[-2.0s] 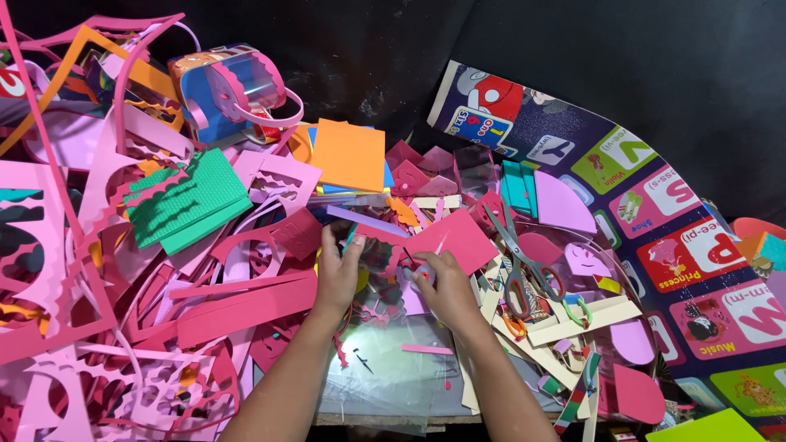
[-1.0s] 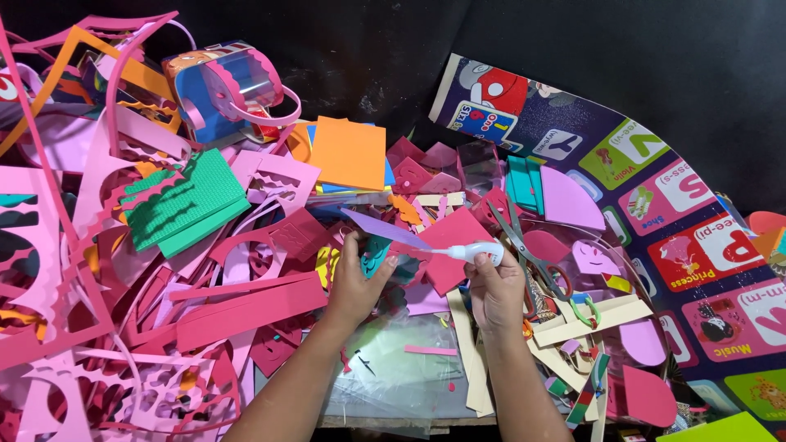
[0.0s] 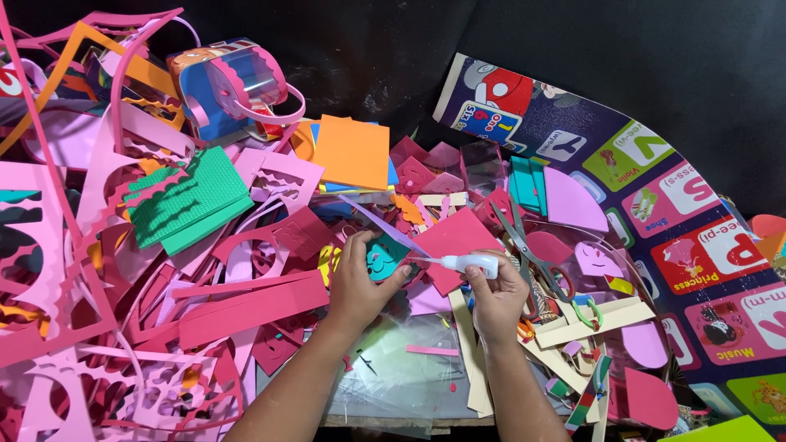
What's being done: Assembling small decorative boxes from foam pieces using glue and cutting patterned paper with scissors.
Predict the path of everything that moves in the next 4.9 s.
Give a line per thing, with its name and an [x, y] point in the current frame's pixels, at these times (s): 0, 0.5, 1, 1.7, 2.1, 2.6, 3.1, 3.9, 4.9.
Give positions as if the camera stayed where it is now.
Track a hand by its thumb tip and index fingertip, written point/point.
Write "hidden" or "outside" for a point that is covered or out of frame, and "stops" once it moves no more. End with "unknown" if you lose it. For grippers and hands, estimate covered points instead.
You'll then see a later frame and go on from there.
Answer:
small clear box with teal ends, pink trim and purple foam base: [387, 249] [388, 250] [387, 249] [381, 239] [387, 239] [402, 254] [404, 253] [409, 271] [404, 263]
small white glue bottle: [470, 264] [460, 279] [460, 282] [492, 246] [465, 243] stops
left hand: [407, 272]/[377, 237] [406, 272]/[377, 236] [407, 273]/[377, 236] [389, 262]/[356, 230] [383, 267]/[355, 231] [403, 286]/[380, 238] [421, 289]/[378, 243] [433, 316]/[410, 253] [415, 305]/[384, 235]
right hand: [467, 266]/[474, 257] [453, 279]/[466, 271] [450, 283]/[461, 276] [496, 253]/[508, 249] [465, 246]/[475, 252] [419, 291]/[422, 252] [420, 298]/[426, 274] [433, 310]/[446, 271] [419, 314]/[429, 271]

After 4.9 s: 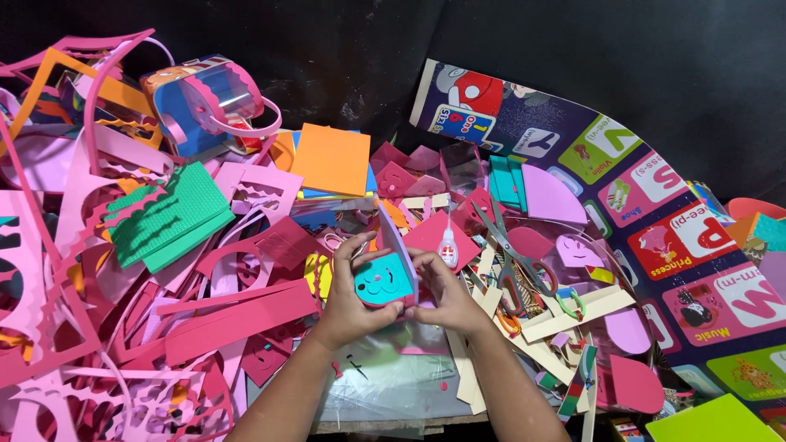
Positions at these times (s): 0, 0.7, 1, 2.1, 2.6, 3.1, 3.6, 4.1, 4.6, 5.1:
small clear box with teal ends, pink trim and purple foam base: [387, 266] [373, 248] [369, 252] [391, 254] [404, 235] [407, 230] [383, 247] [381, 257] [392, 246] [380, 250]
left hand: [400, 307]/[365, 240] [394, 285]/[339, 227] [390, 286]/[342, 237] [400, 295]/[392, 255] [380, 269]/[354, 231] [366, 280]/[342, 220] [367, 260]/[333, 216] [385, 273]/[335, 217] [393, 279]/[329, 211] [388, 284]/[337, 214]
right hand: [405, 316]/[413, 273] [402, 285]/[409, 271] [395, 299]/[400, 276] [419, 263]/[419, 265] [411, 271]/[416, 264] [407, 266]/[410, 263] [392, 283]/[397, 284] [387, 281]/[387, 277] [406, 267]/[413, 273] [409, 263]/[406, 255]

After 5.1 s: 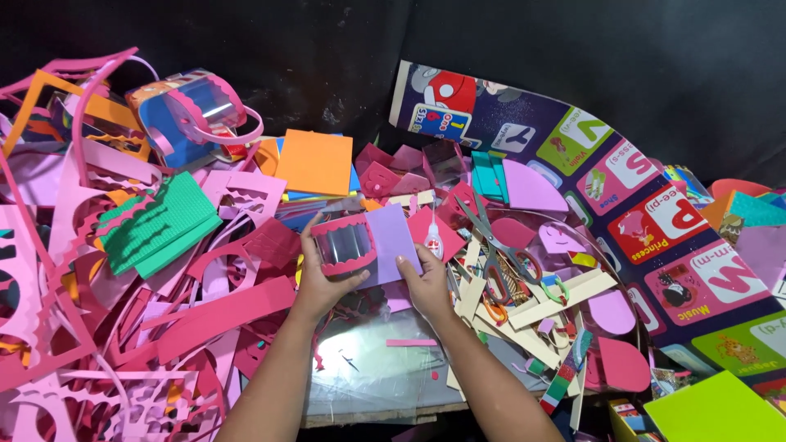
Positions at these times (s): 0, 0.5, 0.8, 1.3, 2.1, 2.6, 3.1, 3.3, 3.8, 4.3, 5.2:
small clear box with teal ends, pink trim and purple foam base: [365, 246] [370, 248] [371, 245] [372, 245] [347, 235] [346, 235] [344, 235] [346, 231] [354, 235] [350, 234] [384, 244]
small white glue bottle: [434, 238] [434, 238] [434, 238] [434, 238] [434, 238] [434, 238] [434, 238] [416, 246] [406, 250] [408, 241] hidden
left hand: [373, 277]/[321, 213] [358, 267]/[324, 219] [351, 255]/[330, 217] [355, 269]/[329, 215] [335, 255]/[298, 216] [332, 256]/[300, 218] [328, 252]/[301, 216] [327, 251]/[304, 215] [336, 252]/[309, 216] [342, 256]/[300, 212] [373, 281]/[350, 224]
right hand: [394, 257]/[391, 250] [407, 259]/[415, 226] [409, 256]/[416, 225] [420, 251]/[418, 231] [394, 268]/[402, 236] [422, 260]/[441, 236] [412, 255]/[434, 228] [411, 264]/[414, 249] [389, 273]/[390, 258] [388, 279]/[395, 260] [422, 244]/[419, 237]

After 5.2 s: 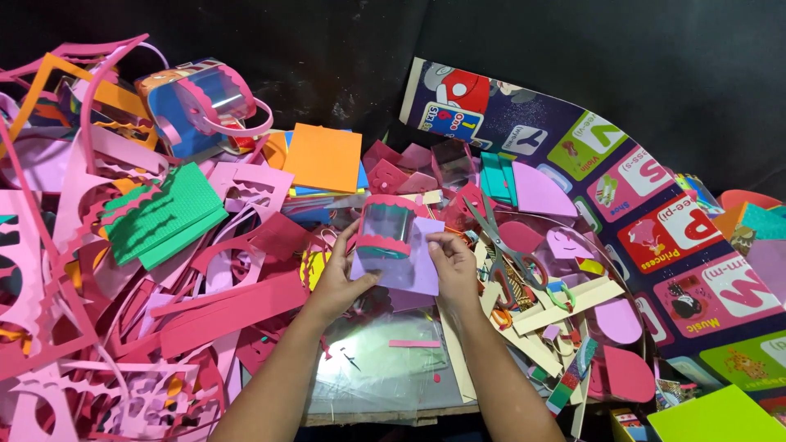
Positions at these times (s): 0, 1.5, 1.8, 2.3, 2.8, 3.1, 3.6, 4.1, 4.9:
small clear box with teal ends, pink trim and purple foam base: [393, 243] [352, 235] [338, 228] [394, 310] [402, 311] [403, 311] [396, 303] [383, 301] [377, 304]
cream foam strip: [421, 198] [421, 198] [421, 198] [421, 198] [423, 189] [424, 183] [501, 135] [490, 271] [490, 271]
left hand: [381, 280]/[360, 222] [342, 244]/[311, 215] [308, 236]/[297, 212] [378, 329]/[384, 268] [382, 330]/[382, 262] [388, 327]/[384, 265] [383, 325]/[377, 266] [370, 314]/[371, 244] [369, 295]/[367, 242]
right hand: [431, 244]/[429, 237] [495, 255]/[494, 255] [497, 261]/[499, 250] [568, 231]/[567, 230] [426, 194]/[434, 187] [450, 172]/[448, 169] [556, 193]/[576, 176] [563, 304]/[550, 301] [545, 254]/[535, 248]

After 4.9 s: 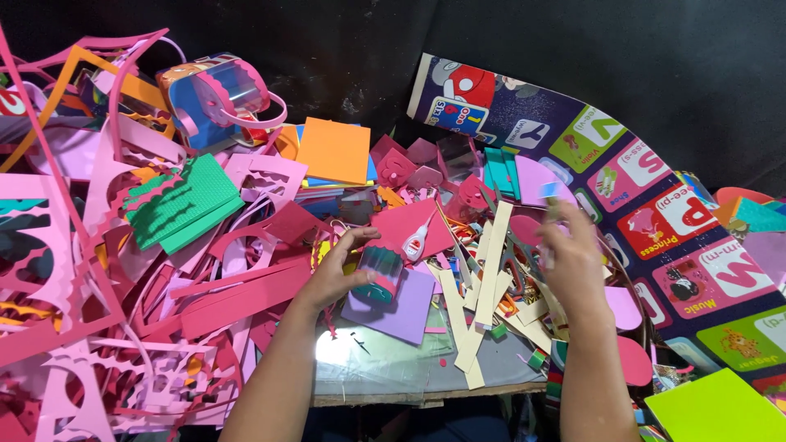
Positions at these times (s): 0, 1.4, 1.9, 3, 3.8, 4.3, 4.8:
long cream strip with pink marks: hidden hidden hidden [443, 231] [386, 281] [389, 280] [391, 286]
clear box piece with rounded lilac foam ends: [620, 307] [620, 307] [620, 307] [620, 307] [620, 307] [545, 290] [537, 189]
left hand: [378, 281]/[375, 231] [337, 228]/[354, 222] [358, 237]/[364, 224] [368, 252]/[379, 231] [328, 222]/[336, 229] [333, 225]/[341, 228] [341, 229]/[347, 235]
right hand: [547, 241]/[537, 235] [483, 247]/[509, 240] [596, 237]/[598, 230] [440, 186]/[431, 186] [516, 304]/[499, 260] [534, 318]/[551, 268] [518, 209]/[578, 159]

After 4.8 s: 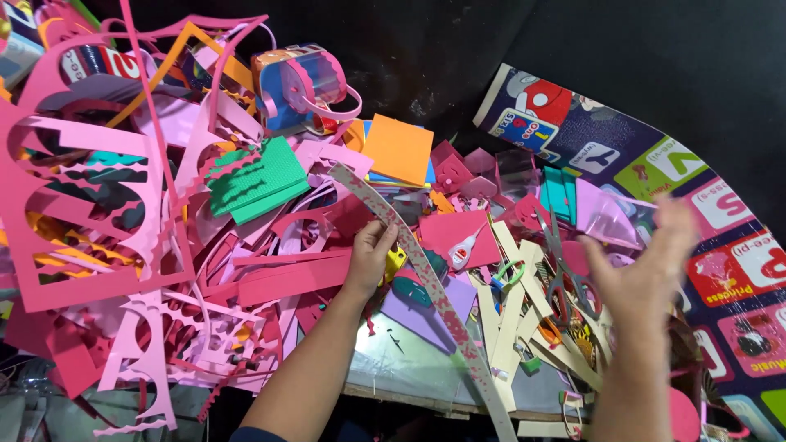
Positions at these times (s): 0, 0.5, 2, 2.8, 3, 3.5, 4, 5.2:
large alphabet-print foam sheet: [694, 221] [694, 221] [694, 221] outside [680, 148] [547, 192] [652, 179] outside
long cream strip with pink marks: [436, 292] [481, 270] [514, 233] [384, 201] [402, 221] [381, 220] [357, 210] [351, 195]
left hand: [395, 227]/[399, 234] [390, 227]/[399, 217] [430, 260]/[436, 238] [409, 238]/[402, 257] [424, 259]/[438, 262] [419, 260]/[424, 249] [403, 237]/[410, 231] [368, 217]/[384, 217]
right hand: [585, 235]/[661, 193] [487, 270]/[481, 258] [510, 248]/[526, 229] outside [739, 240]/[748, 248] [530, 240]/[521, 244] [707, 196]/[710, 185] outside

